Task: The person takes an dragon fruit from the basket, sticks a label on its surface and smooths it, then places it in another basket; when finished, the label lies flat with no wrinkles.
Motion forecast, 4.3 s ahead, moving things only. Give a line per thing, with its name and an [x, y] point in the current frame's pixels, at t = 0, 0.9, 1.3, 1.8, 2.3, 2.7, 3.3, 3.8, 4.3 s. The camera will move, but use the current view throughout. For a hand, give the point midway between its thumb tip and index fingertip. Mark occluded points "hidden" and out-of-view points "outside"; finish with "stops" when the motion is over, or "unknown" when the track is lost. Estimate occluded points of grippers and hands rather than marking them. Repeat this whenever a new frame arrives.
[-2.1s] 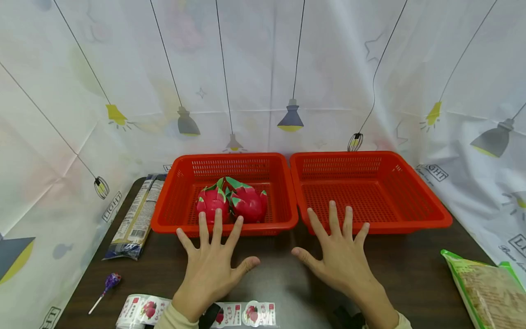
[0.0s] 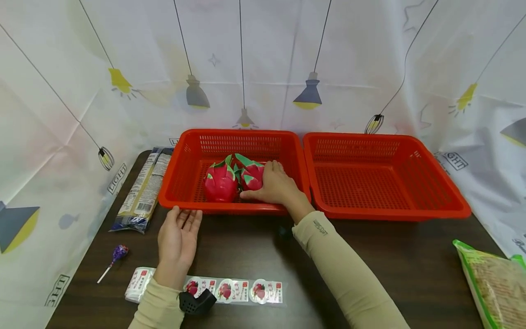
dragon fruit with long green leaves: [254, 176] [256, 174] [261, 163] [285, 173] [328, 258] [336, 276] [326, 260] [321, 254] [323, 256]
right hand: [264, 178] [266, 180] [271, 170] [291, 178] [335, 255] [345, 272] [334, 258] [330, 252] [331, 252]

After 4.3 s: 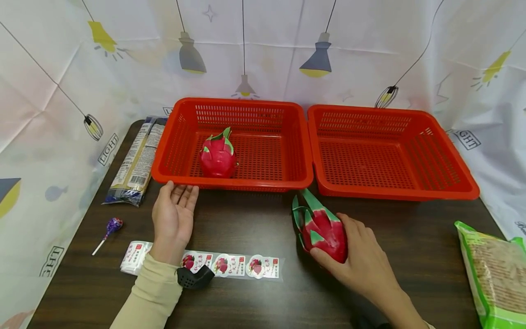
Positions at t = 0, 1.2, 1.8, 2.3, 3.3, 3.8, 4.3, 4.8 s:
dragon fruit with long green leaves: [324, 235] [335, 237] stops
strip of fruit labels: [196, 261] [182, 262] [178, 253] [179, 248] [219, 280] [219, 281] [229, 271] [189, 248]
white dragon fruit sticker label: [262, 267] [262, 267] [274, 261] [273, 262] [268, 277] [264, 276] [290, 276] [306, 273]
white dragon fruit sticker label: [228, 264] [238, 264] hidden hidden [236, 272] [235, 271] [236, 268] [236, 265]
left hand: [187, 179] [245, 264] [253, 260] [256, 258] [252, 277] [248, 274] [247, 268] [245, 262]
right hand: [332, 230] [305, 252] [275, 246] [270, 253] [267, 274] [272, 274] [295, 264] [314, 257]

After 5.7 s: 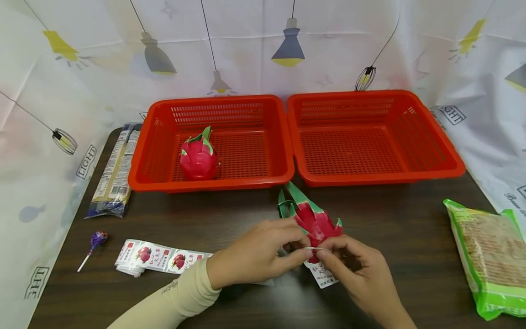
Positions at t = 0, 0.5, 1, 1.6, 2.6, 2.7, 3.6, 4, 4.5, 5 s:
dragon fruit with long green leaves: [316, 226] [316, 226] [316, 226] [316, 226] [312, 230] [314, 229] [311, 236] [315, 259] [332, 192] [380, 133]
white dragon fruit sticker label: [321, 268] [323, 236] [323, 224] [321, 224] [317, 226] [317, 226] [314, 233] [318, 254] [330, 178] [383, 123]
left hand: [317, 253] [321, 222] [321, 210] [318, 200] [319, 223] [319, 224] [318, 230] [320, 245] [336, 181] [384, 131]
right hand: [328, 250] [339, 242] [341, 230] [342, 229] [353, 227] [394, 205] [454, 170] stops

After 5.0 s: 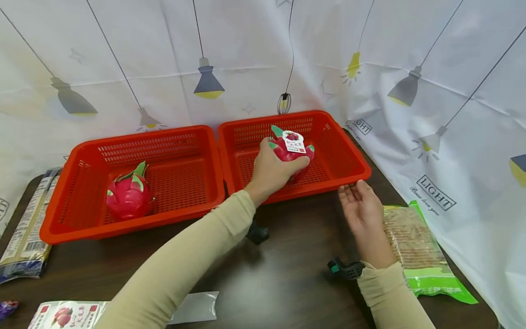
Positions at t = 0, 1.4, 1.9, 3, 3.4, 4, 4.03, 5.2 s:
dragon fruit with long green leaves: [291, 151] [323, 159] [317, 161] stops
dragon fruit with short green leaves: [129, 196] [129, 196] [129, 196] [129, 196] [125, 193] [124, 192] [125, 191] [245, 269]
white dragon fruit sticker label: [294, 142] [329, 154] stops
left hand: [297, 148] [329, 158] [255, 186] [69, 226] stops
right hand: [363, 176] [365, 175] [365, 177] [148, 185] [135, 196] [137, 194] [138, 193] [255, 261]

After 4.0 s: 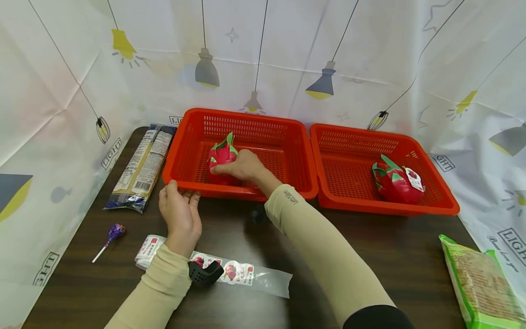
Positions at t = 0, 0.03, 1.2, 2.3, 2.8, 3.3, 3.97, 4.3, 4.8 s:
dragon fruit with short green leaves: [223, 162] [224, 161] [325, 263] [318, 253] [320, 258] stops
strip of fruit labels: [207, 263] [207, 263] [207, 263] [213, 269] [216, 271] [184, 256] [189, 259] [216, 295] [221, 290]
white dragon fruit sticker label: [238, 272] [238, 272] [238, 272] [235, 273] [234, 273] [234, 278] [236, 282] [234, 295] [235, 297]
left hand: [188, 177] [189, 177] [189, 175] [227, 264] [227, 270] [230, 271] [237, 278] [236, 272] [232, 275]
right hand: [234, 167] [235, 166] [336, 258] [333, 247] [346, 239] [264, 276] [245, 274] [245, 288] [245, 290]

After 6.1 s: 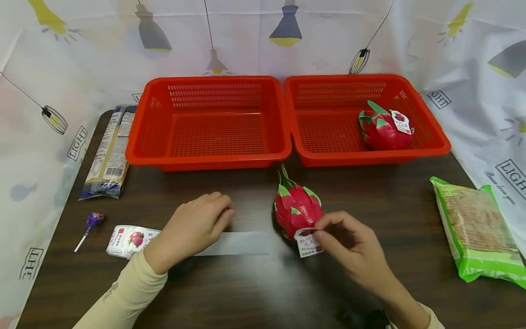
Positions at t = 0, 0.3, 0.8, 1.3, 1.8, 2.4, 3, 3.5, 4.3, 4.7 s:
dragon fruit with short green leaves: [298, 211] [298, 211] [298, 211] [298, 211] [298, 211] [302, 216] [300, 213] [296, 210] [326, 226] [359, 121]
white dragon fruit sticker label: [309, 242] [328, 220] [322, 209] [316, 205] [314, 206] [313, 205] [312, 207] [305, 204] [335, 215] [369, 105]
left hand: [242, 215] [316, 207] [326, 194] [316, 191] [316, 187] [313, 202] [313, 208] [309, 206] [340, 210] [369, 115]
right hand: [323, 230] [343, 215] [338, 202] [329, 201] [326, 210] [329, 209] [353, 196] [448, 150] stops

